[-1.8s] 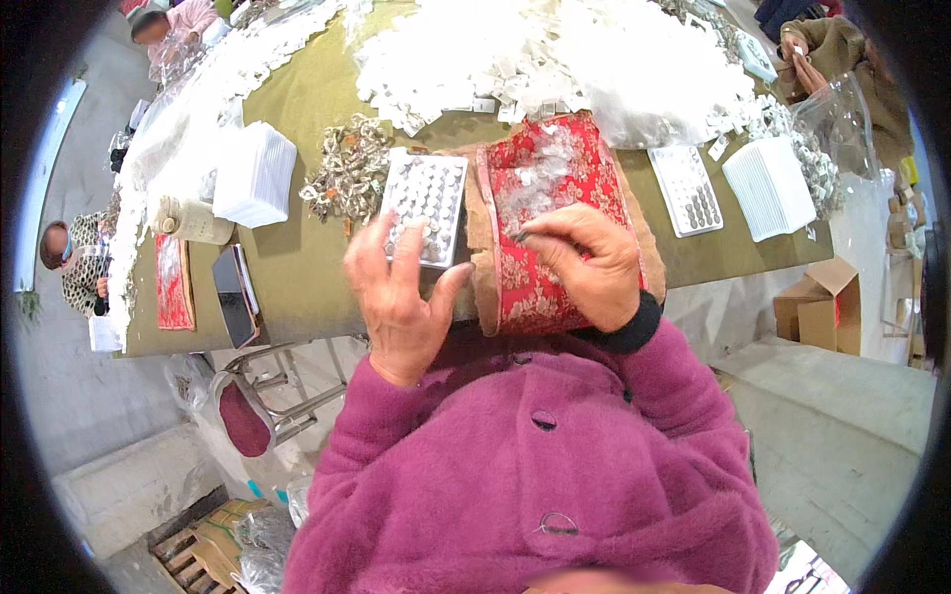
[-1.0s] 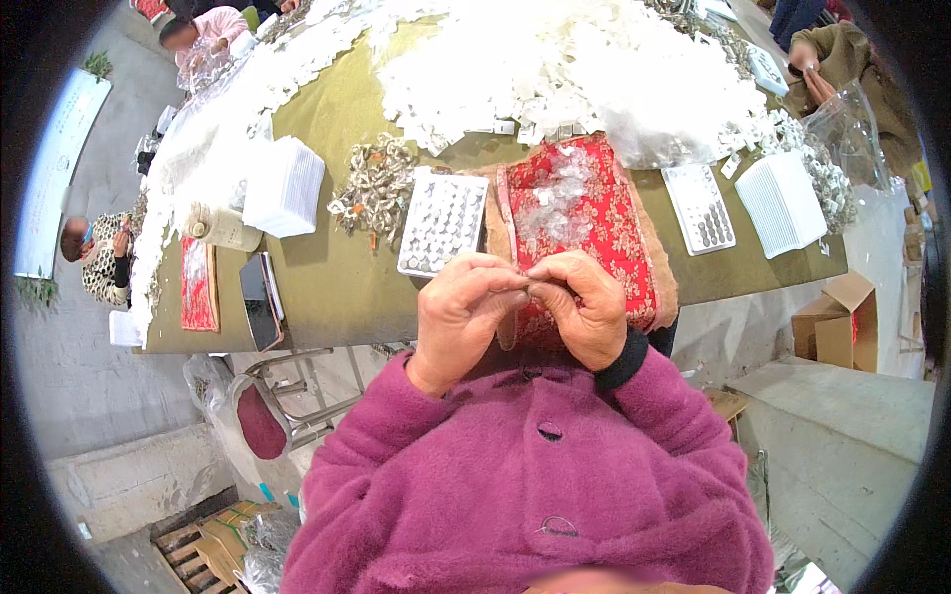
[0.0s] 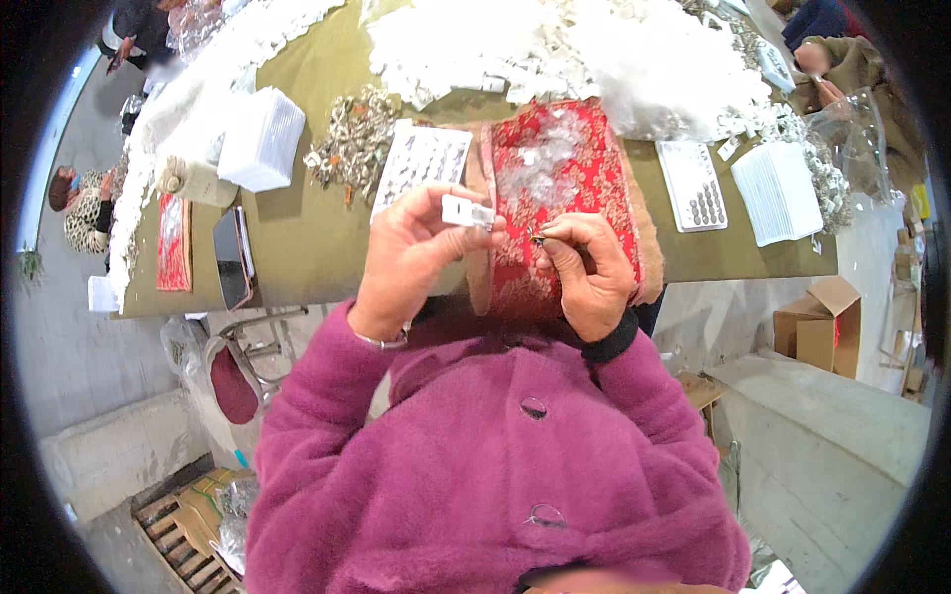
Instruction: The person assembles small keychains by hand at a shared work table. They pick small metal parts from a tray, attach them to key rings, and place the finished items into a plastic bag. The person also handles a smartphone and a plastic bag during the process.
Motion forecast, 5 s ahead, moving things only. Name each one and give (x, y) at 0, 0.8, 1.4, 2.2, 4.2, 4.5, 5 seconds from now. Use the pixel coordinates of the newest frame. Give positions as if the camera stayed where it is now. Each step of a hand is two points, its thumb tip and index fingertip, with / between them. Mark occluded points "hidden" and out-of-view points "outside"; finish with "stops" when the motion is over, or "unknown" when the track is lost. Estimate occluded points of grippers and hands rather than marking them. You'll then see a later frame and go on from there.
coiled wire LED string: (539, 239) (456, 300) (439, 304) (441, 294) (430, 266) (433, 273) (450, 300)
white plastic battery case: (468, 212) (426, 276) (402, 278) (405, 284) (395, 254) (397, 259) (417, 264)
silver button cell battery: hidden hidden hidden hidden hidden (424, 222) (432, 268)
left hand: (481, 230)/(481, 203) (438, 287)/(430, 260) (417, 290)/(409, 262) (419, 289)/(409, 260) (408, 267)/(409, 248) (410, 268)/(415, 245) (424, 279)/(433, 252)
right hand: (547, 238)/(547, 233) (456, 278)/(451, 264) (435, 285)/(426, 272) (441, 280)/(437, 271) (439, 223)/(439, 212) (436, 232)/(432, 221) (440, 271)/(437, 257)

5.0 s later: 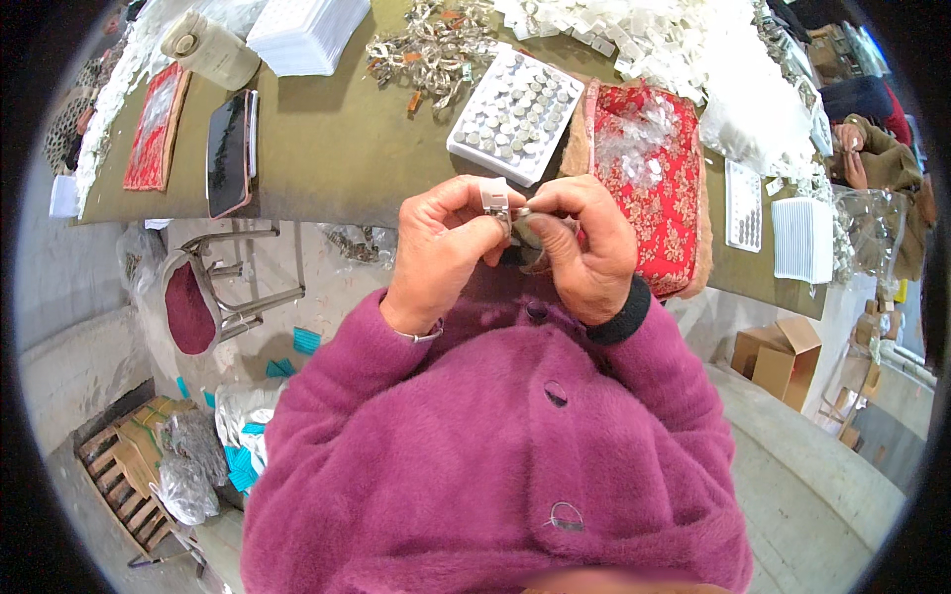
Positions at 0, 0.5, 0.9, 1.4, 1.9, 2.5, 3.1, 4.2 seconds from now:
coiled wire LED string: (526, 252) (535, 251) (525, 221) (532, 254) (538, 255) hidden hidden hidden
white plastic battery case: (496, 202) (517, 198) (490, 181) (516, 201) (507, 216) (526, 232) (590, 272) (599, 273)
silver button cell battery: hidden hidden (532, 147) (522, 213) hidden hidden hidden hidden
left hand: (500, 222)/(520, 195) (515, 226)/(525, 200) (492, 200)/(503, 178) (515, 226)/(517, 189) (516, 247)/(520, 209) (517, 235)/(535, 206) (579, 272)/(595, 252) (594, 290)/(613, 259)
right hand: (529, 218)/(537, 201) (542, 222)/(534, 202) (541, 157)/(541, 144) (528, 215)/(528, 229) (545, 219)/(537, 205) (549, 236)/(538, 259) (595, 270)/(584, 284) (609, 271)/(610, 285)

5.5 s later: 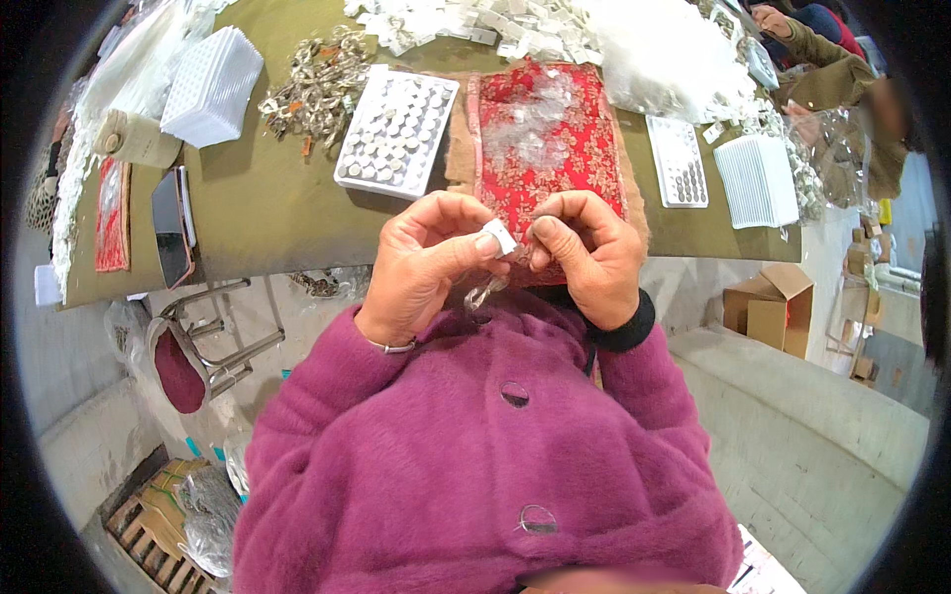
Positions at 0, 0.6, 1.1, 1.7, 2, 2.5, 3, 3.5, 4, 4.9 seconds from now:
coiled wire LED string: (481, 294) (468, 274) (471, 267) outside hidden hidden hidden hidden hidden hidden
white plastic battery case: (501, 239) (474, 243) (465, 242) outside hidden hidden hidden hidden hidden hidden
coiled wire LED string: hidden hidden hidden hidden hidden hidden hidden (500, 189) (490, 221) hidden
left hand: (489, 242)/(488, 218) (478, 251)/(480, 230) (459, 250)/(463, 231) outside (394, 28)/(409, 7) (373, 42)/(379, 25) (380, 16)/(384, 15) (489, 229)/(507, 219) (489, 204)/(494, 179) (484, 259)/(487, 233)
right hand: (538, 223)/(537, 220) (507, 245)/(505, 234) (489, 248)/(487, 235) (540, 200)/(543, 187) (537, 201)/(541, 189) (538, 201)/(540, 189) (537, 199)/(540, 190) (530, 190)/(506, 169) (513, 217)/(511, 195) (542, 180)/(552, 163)

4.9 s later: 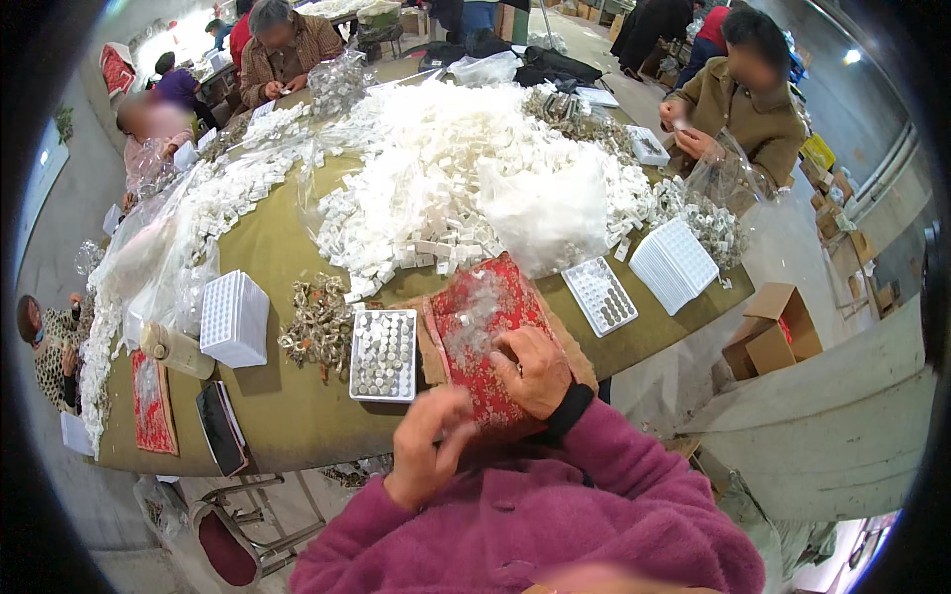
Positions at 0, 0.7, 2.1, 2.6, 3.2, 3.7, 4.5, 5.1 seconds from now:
left hand: (470, 430)/(465, 412) (389, 527)/(382, 523) (391, 521)/(387, 519) (388, 515)/(385, 513) (388, 511)/(386, 509) (392, 497)/(389, 496) (392, 502)/(391, 501) (391, 524)/(390, 521)
right hand: (496, 360)/(499, 345) (596, 417)/(597, 409) (576, 476)/(574, 484) (575, 480)/(573, 487) (574, 478)/(572, 485) (573, 467)/(571, 473) stops

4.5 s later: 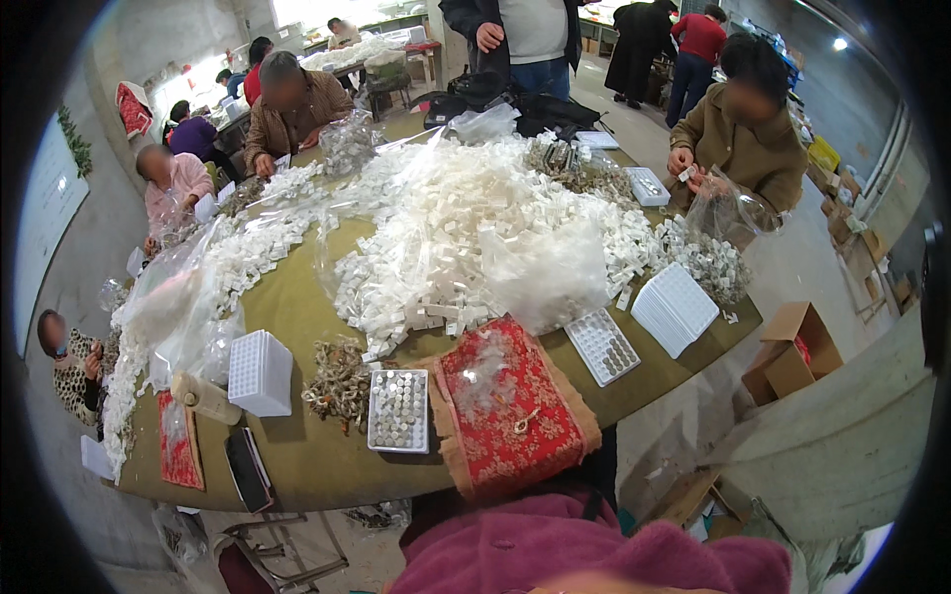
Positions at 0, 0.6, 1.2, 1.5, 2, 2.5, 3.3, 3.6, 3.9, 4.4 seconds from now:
coiled wire LED string: (525, 423) (525, 423) (525, 423) (524, 423) (480, 447) (438, 468) (479, 472) (483, 462) (485, 450) (505, 410)
left hand: (412, 542)/(411, 540) (410, 562)/(409, 560) (367, 440)/(355, 430) (360, 420)/(354, 415) (373, 444)/(360, 425) (427, 471)/(427, 459) (474, 480)/(466, 470) (472, 472)/(464, 461) (484, 467)/(478, 450) (472, 319)/(475, 310)
right hand: (590, 507)/(589, 513) (595, 511)/(593, 516) (540, 411)/(534, 406) (519, 429)/(508, 411) (486, 444)/(481, 440) (455, 477)/(449, 467) (488, 473)/(485, 467) (500, 459)/(496, 452) (492, 456)/(482, 439) (510, 417)/(512, 407)

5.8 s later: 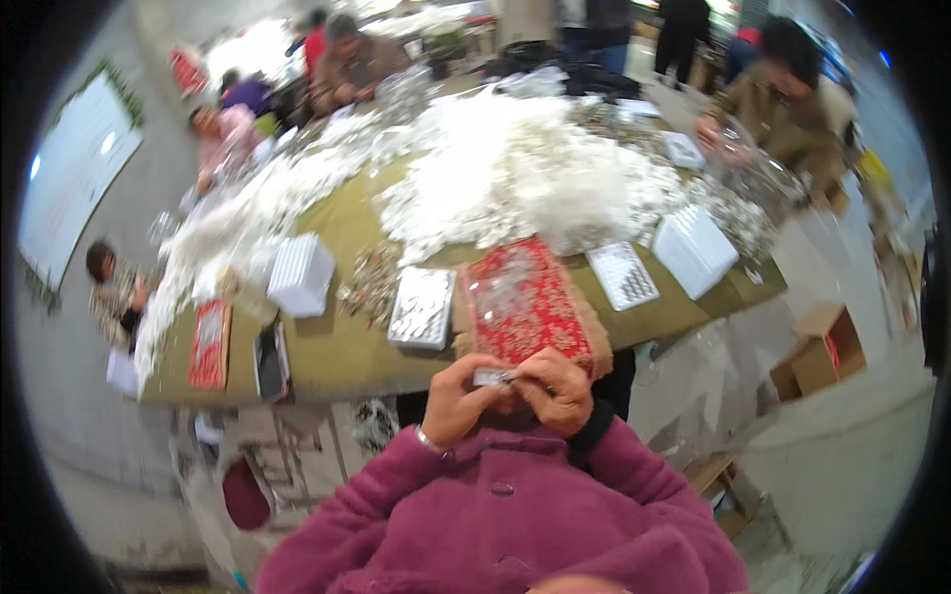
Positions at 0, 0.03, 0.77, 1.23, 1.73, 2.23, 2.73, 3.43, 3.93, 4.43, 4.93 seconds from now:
coiled wire LED string: (508, 380) (510, 382) (543, 402) (526, 391) (493, 392) (464, 365) (450, 369) (470, 396) (459, 396) (452, 376) (466, 385)
white plastic battery case: (490, 377) (490, 378) (513, 380) (505, 387) (465, 385) (430, 370) (425, 360) (453, 369) (446, 370) (425, 356) (449, 364)
silver button cell battery: hidden hidden hidden hidden hidden hidden (447, 293) (473, 371) (451, 376) (431, 362) hidden
left hand: (503, 385)/(504, 366) (501, 387)/(504, 367) (516, 388)/(520, 368) (517, 397)/(512, 376) (476, 389)/(467, 370) (438, 370)/(440, 360) (436, 371)/(436, 355) (462, 388)/(461, 364) (449, 386)/(453, 370) (428, 367)/(434, 350) (455, 383)/(447, 358)
right hand: (520, 380)/(519, 372) (519, 383)/(517, 375) (541, 392)/(545, 383) (533, 394)/(535, 386) (493, 382)/(494, 382) (466, 286)/(461, 276) (451, 295)/(453, 286) (480, 374)/(474, 358) (460, 358)/(465, 354) (447, 314)/(447, 308) (460, 368)/(467, 377)

